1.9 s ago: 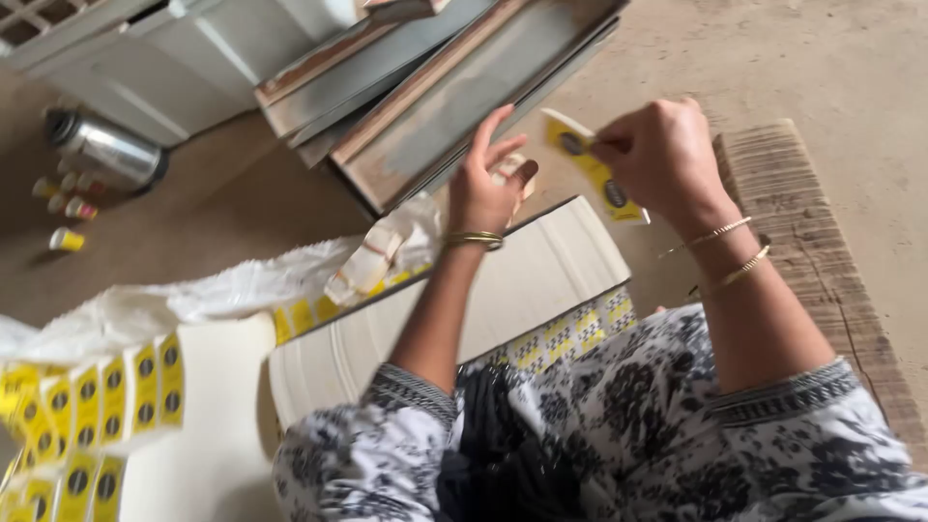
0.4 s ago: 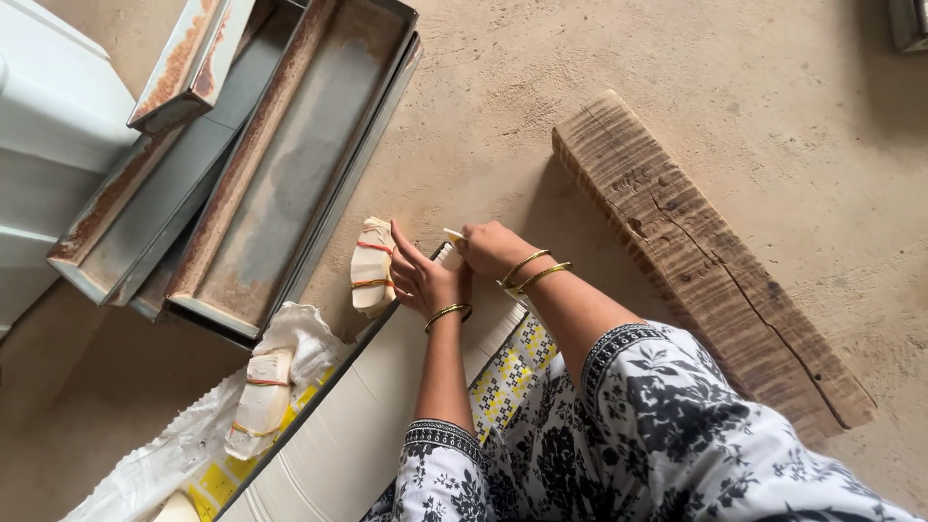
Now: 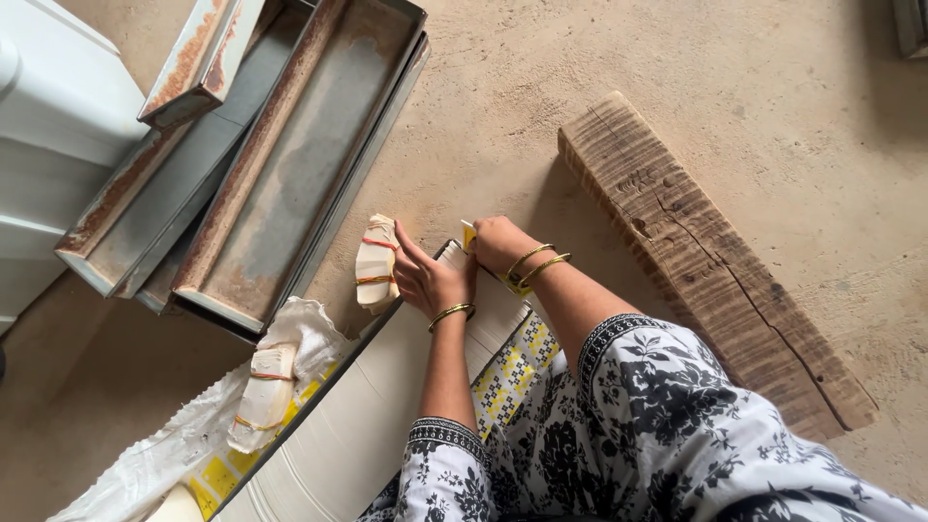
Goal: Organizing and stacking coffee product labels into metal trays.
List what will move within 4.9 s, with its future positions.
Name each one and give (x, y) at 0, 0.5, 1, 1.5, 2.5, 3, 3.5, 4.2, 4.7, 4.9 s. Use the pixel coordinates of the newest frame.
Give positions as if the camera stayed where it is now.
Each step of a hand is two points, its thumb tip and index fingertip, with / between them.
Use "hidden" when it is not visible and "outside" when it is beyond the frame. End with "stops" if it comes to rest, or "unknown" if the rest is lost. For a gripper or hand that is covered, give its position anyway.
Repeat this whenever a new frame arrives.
small bunch of yellow coffee labels: (471, 239) (474, 239) (465, 230) (497, 233) (511, 245) (507, 246) (507, 249) (504, 242) stops
left hand: (482, 248)/(392, 225) (480, 243)/(394, 226) (479, 241)/(395, 218) (484, 238)/(402, 212) (488, 241)/(402, 215) (490, 224)/(400, 214) (484, 230)/(402, 213) (489, 228)/(407, 208) (478, 235)/(408, 209) (477, 231)/(408, 204)
right hand: (469, 244)/(479, 238) (469, 241)/(480, 235) (469, 241)/(476, 223) (519, 250)/(514, 234) (499, 235)/(517, 233) (482, 222)/(488, 213) (477, 222)/(479, 217) (490, 224)/(506, 215) (519, 250)/(520, 244) (524, 250)/(520, 245)

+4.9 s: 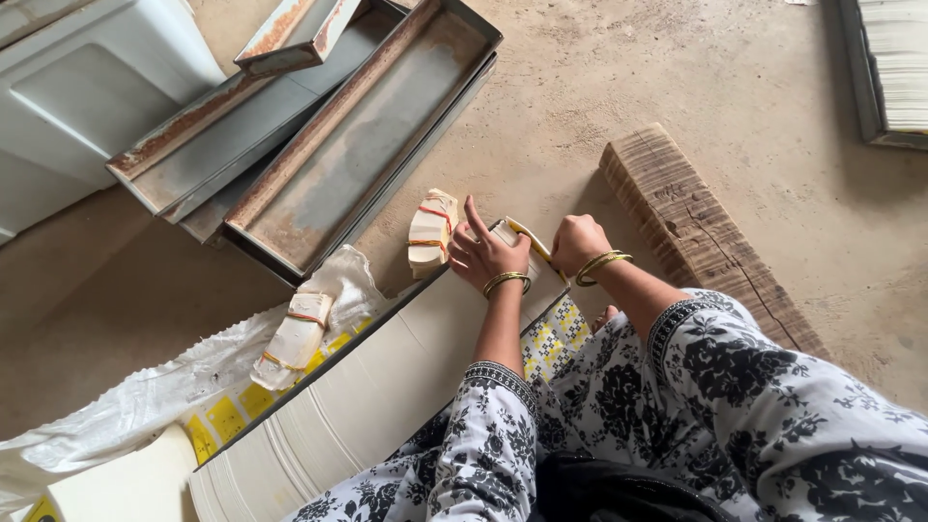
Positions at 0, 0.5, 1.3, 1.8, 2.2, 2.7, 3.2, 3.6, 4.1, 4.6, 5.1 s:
paper bundle with red rubber bands: (431, 232) (431, 232) (431, 232) (431, 232) (431, 232) (431, 232) (431, 232) (431, 232) (437, 192) (525, 152) (579, 236)
left hand: (520, 236)/(466, 197) (521, 239)/(468, 197) (531, 228)/(471, 200) (529, 234)/(470, 204) (530, 232)/(472, 202) (518, 241)/(462, 203) (515, 243)/(464, 204) (514, 243)/(465, 209) (446, 192)/(416, 163) (542, 172)/(523, 146) (588, 248)/(582, 223)
right hand: (559, 261)/(555, 256) (556, 259)/(552, 256) (518, 229)/(523, 223) (516, 233)/(522, 228) (520, 233)/(523, 224) (539, 258)/(550, 255) (546, 259)/(546, 257) (543, 263)/(548, 262) (565, 177)/(566, 175) (692, 89)/(679, 89) (730, 80)/(715, 76)

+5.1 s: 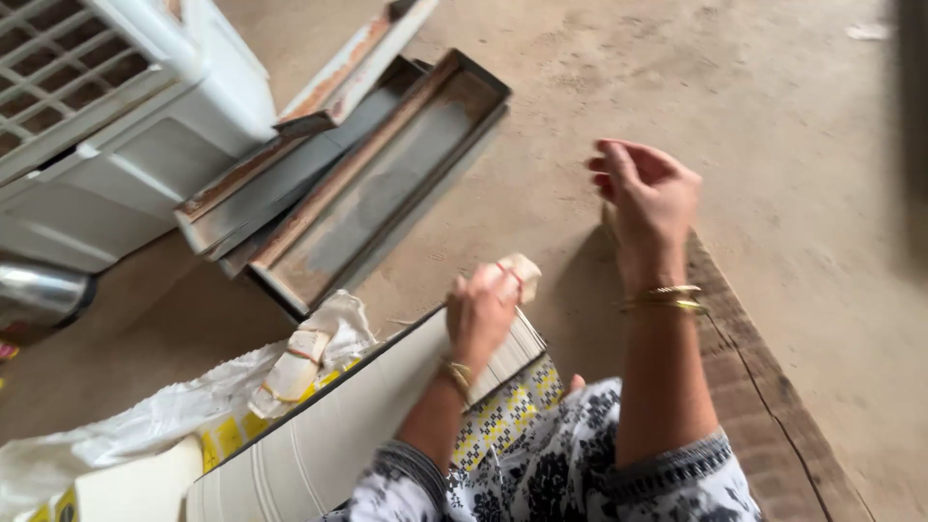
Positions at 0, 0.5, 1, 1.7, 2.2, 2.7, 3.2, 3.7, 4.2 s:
metal tray packed with labels: (370, 422) (370, 422) (370, 422) (370, 422) (370, 422) (370, 422) (399, 375) (393, 371) (366, 349)
paper bundle with red rubber bands: (508, 284) (512, 263) (529, 297) (465, 246) (526, 333) (551, 273) stops
left hand: (519, 296)/(516, 270) (523, 293)/(509, 259) (536, 314)/(527, 298) (464, 268)/(467, 247) (533, 347)/(547, 329) (480, 346)/(468, 311) (235, 456)/(207, 488) (226, 459)/(226, 480) (203, 449)/(180, 465)
right hand: (611, 147)/(601, 143) (654, 120)/(643, 117) (703, 108)/(695, 101) (632, 151)/(623, 147) (621, 155)/(610, 154) (468, 248)/(468, 246) (498, 286)/(532, 274) (514, 282)/(538, 280) (503, 270)/(527, 237)

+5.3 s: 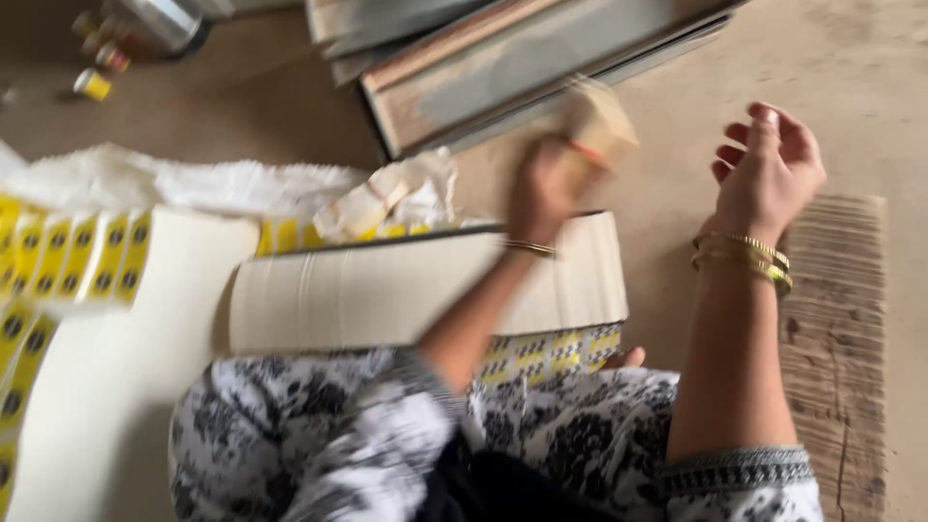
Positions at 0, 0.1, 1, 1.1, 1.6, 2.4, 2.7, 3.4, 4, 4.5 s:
metal tray packed with labels: (428, 287) (428, 287) (479, 282) (483, 282) (485, 279) (480, 286) (460, 304) stops
paper bundle with red rubber bands: (587, 141) (396, 162) (273, 280) (264, 255) (320, 276) (372, 220) (407, 239) (468, 242) (513, 237) (542, 192)
left hand: (589, 174)/(569, 154) (406, 171)/(384, 156) (266, 275)/(243, 250) (276, 268)/(261, 239) (306, 275)/(289, 246) (401, 255)/(384, 223) (416, 276)/(407, 243) (461, 265)/(461, 231) (506, 261)/(509, 230) (547, 236)/(554, 201)
right hand: (761, 111)/(750, 112) (675, 124)/(673, 128) unknown

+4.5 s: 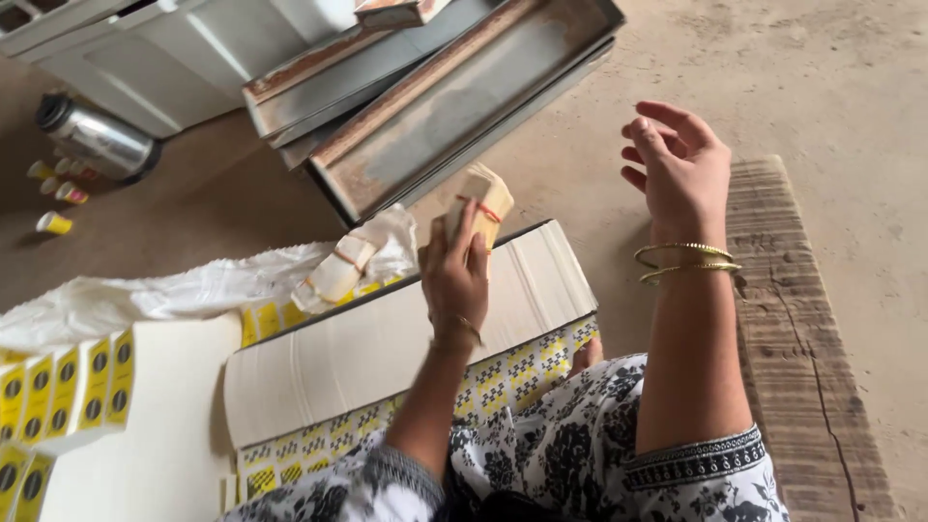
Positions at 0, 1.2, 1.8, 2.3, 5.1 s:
metal tray packed with labels: (410, 338) (410, 338) (410, 338) (410, 338) outside
paper bundle with red rubber bands: (477, 213) (683, 192) (592, 175) (525, 148) (525, 148)
left hand: (491, 253)/(490, 219) (590, 272)/(600, 241) (513, 232)/(516, 199) (561, 244)/(540, 208) (741, 183)/(692, 203)
right hand: (641, 117)/(640, 105) (740, 92)/(736, 80) (706, 113)/(699, 104) (624, 148)/(629, 143) outside

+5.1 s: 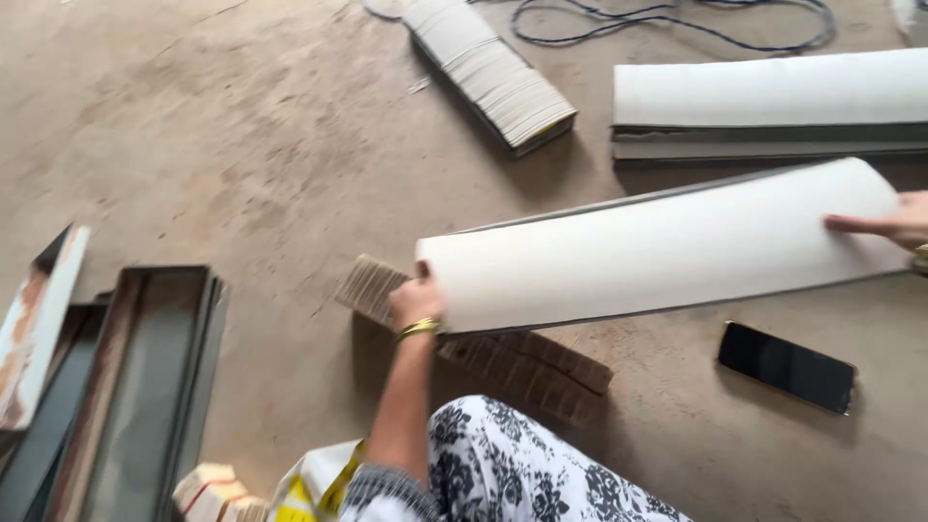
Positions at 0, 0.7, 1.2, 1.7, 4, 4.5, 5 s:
metal tray packed with labels: (660, 249) (756, 267) (750, 165) (744, 177) hidden hidden hidden
left hand: (428, 265)/(423, 295) (527, 249)/(521, 248) (559, 269)/(543, 200) (560, 229)/(536, 169) outside outside outside
right hand: (810, 216)/(832, 197) (927, 273)/(919, 310) (840, 345)/(907, 325) (815, 289)/(896, 287) unknown

